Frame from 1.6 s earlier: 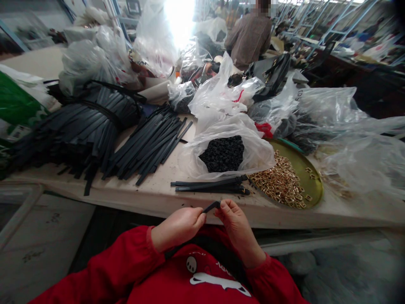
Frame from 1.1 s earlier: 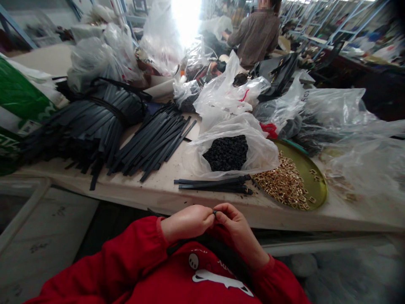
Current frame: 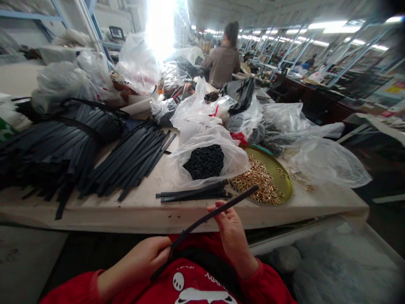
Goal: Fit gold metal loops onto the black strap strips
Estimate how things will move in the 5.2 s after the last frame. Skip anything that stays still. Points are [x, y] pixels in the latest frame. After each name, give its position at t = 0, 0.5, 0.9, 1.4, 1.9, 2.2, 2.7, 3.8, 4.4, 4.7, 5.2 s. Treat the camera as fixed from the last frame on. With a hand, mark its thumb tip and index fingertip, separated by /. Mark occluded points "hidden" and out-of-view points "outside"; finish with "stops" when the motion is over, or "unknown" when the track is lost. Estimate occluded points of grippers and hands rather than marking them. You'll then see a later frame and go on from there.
black strap strip: [201, 221] [194, 230] [200, 223] [207, 221] [208, 223] [209, 224] [207, 221] [205, 222] [204, 225] [207, 228] [208, 225]
small black keeper loop: [184, 233] [168, 241] hidden hidden hidden hidden hidden [201, 223] [200, 226] [204, 229] [205, 226]
left hand: [175, 244]/[176, 257] [165, 242]/[169, 253] [196, 228]/[201, 223] [207, 224]/[201, 237] [209, 223]/[207, 236] [211, 227]/[210, 237] [211, 228]/[210, 230] [202, 228]/[200, 227] [203, 229]/[202, 232] [203, 230]/[199, 241] [203, 231]/[200, 239]
right hand: [213, 210]/[212, 205] [200, 223]/[202, 226] [210, 215]/[202, 217] [218, 207]/[210, 213] [218, 208]/[207, 213] [216, 210]/[205, 216] [214, 209]/[206, 216] [208, 218]/[208, 216] [206, 228]/[205, 220] [205, 233]/[204, 225] [204, 228]/[205, 227]

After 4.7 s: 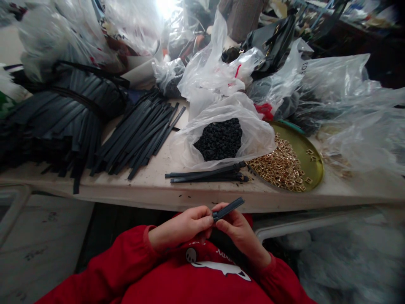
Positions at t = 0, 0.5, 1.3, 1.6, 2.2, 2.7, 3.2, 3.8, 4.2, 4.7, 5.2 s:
black strap strip: [218, 215] [219, 212] [221, 211] [213, 211] [212, 196] [218, 199] [219, 193] [218, 215] [210, 226] [214, 194] [236, 188]
gold metal buckle loop: hidden hidden hidden hidden hidden hidden [249, 174] [217, 233] [221, 216] [224, 201] [248, 182]
left hand: [215, 218]/[209, 228] [213, 218]/[210, 225] [210, 214]/[206, 221] [209, 218]/[213, 214] [212, 199]/[209, 208] [215, 201]/[213, 213] [221, 200]/[221, 203] [216, 222]/[212, 228] [216, 232]/[208, 236] [221, 198]/[219, 200] [234, 190]/[232, 197]
right hand: [216, 222]/[215, 211] [215, 216]/[216, 214] [213, 212]/[212, 216] [211, 215]/[210, 214] [270, 168]/[267, 169] [257, 161]/[258, 163] [250, 173]/[252, 178] [218, 237]/[219, 238] [213, 245]/[212, 235] [224, 205]/[226, 201] [251, 184]/[249, 183]

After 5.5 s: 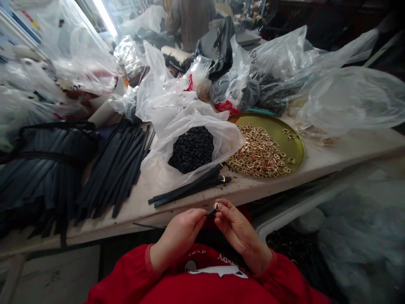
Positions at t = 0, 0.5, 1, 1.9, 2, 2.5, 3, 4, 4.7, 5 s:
black strap strip: [210, 214] [192, 241] [193, 240] [197, 227] [196, 225] [184, 210] [176, 205] [183, 216] [187, 224] [188, 227]
gold metal buckle loop: [216, 207] [190, 242] [193, 245] [193, 228] [191, 227] [181, 213] [181, 214] [181, 216] [189, 221] [192, 223]
small black keeper loop: hidden hidden hidden hidden hidden hidden [193, 154] [187, 212] [190, 219] [192, 220]
left hand: [204, 218]/[208, 222] [194, 252]/[192, 254] [192, 246]/[191, 252] [194, 232]/[192, 241] [194, 230]/[191, 237] [185, 212]/[189, 217] [176, 209]/[181, 213] [184, 218]/[185, 227] [188, 224]/[195, 228] [190, 230]/[195, 223]
right hand: [218, 207]/[219, 203] [194, 245]/[198, 247] [193, 241]/[197, 240] [194, 231]/[198, 229] [193, 231]/[196, 230] [200, 158]/[197, 157] [193, 159]/[194, 159] [187, 215]/[184, 206] [192, 220]/[190, 213] [195, 221]/[194, 216]

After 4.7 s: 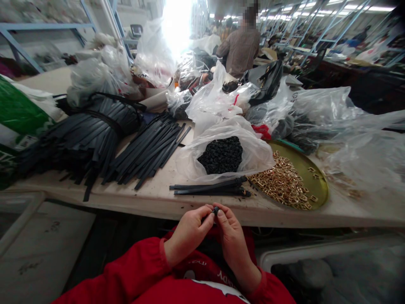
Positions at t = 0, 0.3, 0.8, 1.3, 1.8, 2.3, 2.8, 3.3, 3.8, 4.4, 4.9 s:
black strap strip: [212, 214] [210, 217] [211, 217] [208, 224] [211, 228] [211, 235] [214, 243] [215, 243] [215, 244] [210, 238] [216, 216]
gold metal buckle loop: [214, 212] [216, 215] [220, 220] [218, 225] [224, 225] [224, 231] [226, 236] [227, 237] [229, 240] [226, 224] [224, 213]
small black keeper loop: [216, 210] [216, 212] [213, 217] [212, 225] [212, 229] [213, 236] [216, 244] [217, 245] [216, 245] hidden hidden
left hand: [214, 213]/[218, 220] [214, 220]/[218, 216] [211, 217]/[209, 207] [210, 229]/[210, 226] [213, 235]/[216, 225] [215, 241]/[216, 233] [217, 245]/[215, 241] [218, 246]/[213, 254] [220, 248]/[216, 258] [212, 246]/[206, 257] [217, 223]/[215, 233]
right hand: [220, 211]/[215, 205] [220, 214]/[218, 210] [221, 215]/[216, 214] [217, 229]/[222, 233] [216, 224]/[218, 229] [218, 231]/[219, 234] [220, 236]/[220, 240] [220, 238]/[220, 239] [218, 240]/[217, 240] [214, 241]/[208, 233] [222, 216]/[215, 207]

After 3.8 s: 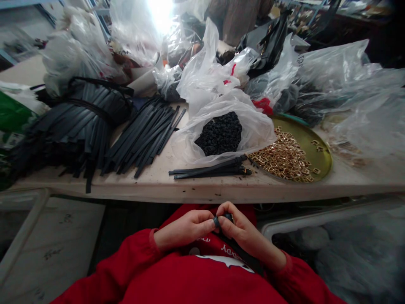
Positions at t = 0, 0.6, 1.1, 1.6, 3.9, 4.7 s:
black strap strip: [215, 220] [211, 216] [215, 196] [225, 164] hidden hidden
gold metal buckle loop: [228, 216] [225, 202] [223, 192] [248, 157] hidden hidden
bunch of black straps with buckles: [210, 171] [210, 171] [210, 171] [217, 166] hidden hidden
black strap strip: hidden hidden hidden hidden [169, 148] [218, 184]
left hand: [220, 224]/[217, 233] [213, 223]/[208, 233] [217, 202]/[215, 211] [210, 168]/[216, 165] [170, 137]/[167, 139] [217, 189]/[216, 193]
right hand: [218, 217]/[217, 218] [214, 218]/[208, 212] [221, 195]/[214, 187] [245, 164]/[245, 156] [230, 192]/[226, 185] [227, 176]/[225, 169]

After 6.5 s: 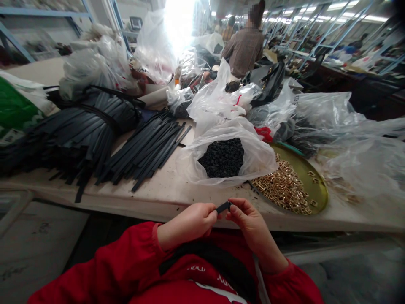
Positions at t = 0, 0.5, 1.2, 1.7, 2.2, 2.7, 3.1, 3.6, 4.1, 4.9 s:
black strap strip: [220, 209] [222, 220] [227, 208] [225, 210] [217, 203] [217, 206] [215, 211] [220, 216] [219, 217] [210, 199]
small black keeper loop: [228, 205] [223, 221] hidden hidden hidden hidden hidden hidden hidden hidden
gold metal buckle loop: hidden hidden hidden [259, 184] [231, 198] [221, 203] [217, 210] [216, 216] [215, 217] hidden
left hand: [216, 214]/[219, 226] [222, 225]/[218, 238] [227, 212]/[228, 215] [225, 211]/[223, 221] [215, 206]/[212, 214] [218, 208]/[217, 217] [220, 215]/[216, 218] [221, 220]/[214, 223] [219, 223]/[212, 226] [211, 199]/[211, 204]
right hand: [231, 207]/[230, 201] [227, 223]/[225, 219] [239, 206]/[238, 200] [261, 183]/[262, 186] [237, 196]/[227, 194] [225, 204]/[225, 200] [221, 213]/[222, 215] [223, 216]/[221, 221] [218, 219]/[221, 222] [235, 168]/[234, 168]

